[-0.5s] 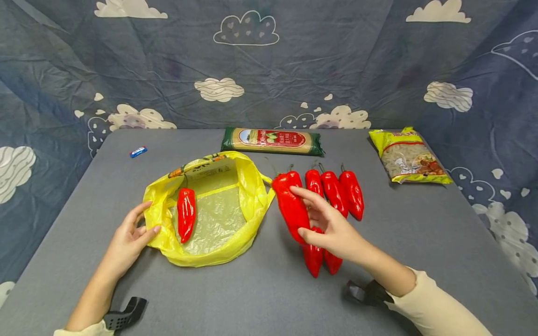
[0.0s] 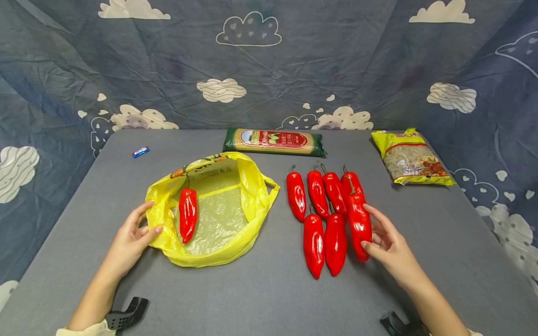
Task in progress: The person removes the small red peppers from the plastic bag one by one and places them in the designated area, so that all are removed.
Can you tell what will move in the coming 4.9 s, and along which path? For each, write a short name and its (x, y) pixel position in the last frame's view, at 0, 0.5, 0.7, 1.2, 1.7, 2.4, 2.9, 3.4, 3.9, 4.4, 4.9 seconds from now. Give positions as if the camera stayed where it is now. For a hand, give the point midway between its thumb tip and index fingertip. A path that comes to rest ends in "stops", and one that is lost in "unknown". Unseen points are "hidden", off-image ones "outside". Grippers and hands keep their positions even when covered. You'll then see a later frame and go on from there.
small red pepper: (359, 225) (364, 247) (361, 249) (358, 244) stops
small red pepper: (188, 214) (188, 214) (188, 214) (188, 214) (188, 214) (188, 214) (188, 214) (187, 214) (199, 219) (224, 220) (353, 214)
right hand: (368, 223) (372, 242) (369, 243) (365, 228) (294, 196) (212, 206) (196, 211) (189, 213) (204, 220) (234, 220) (364, 218)

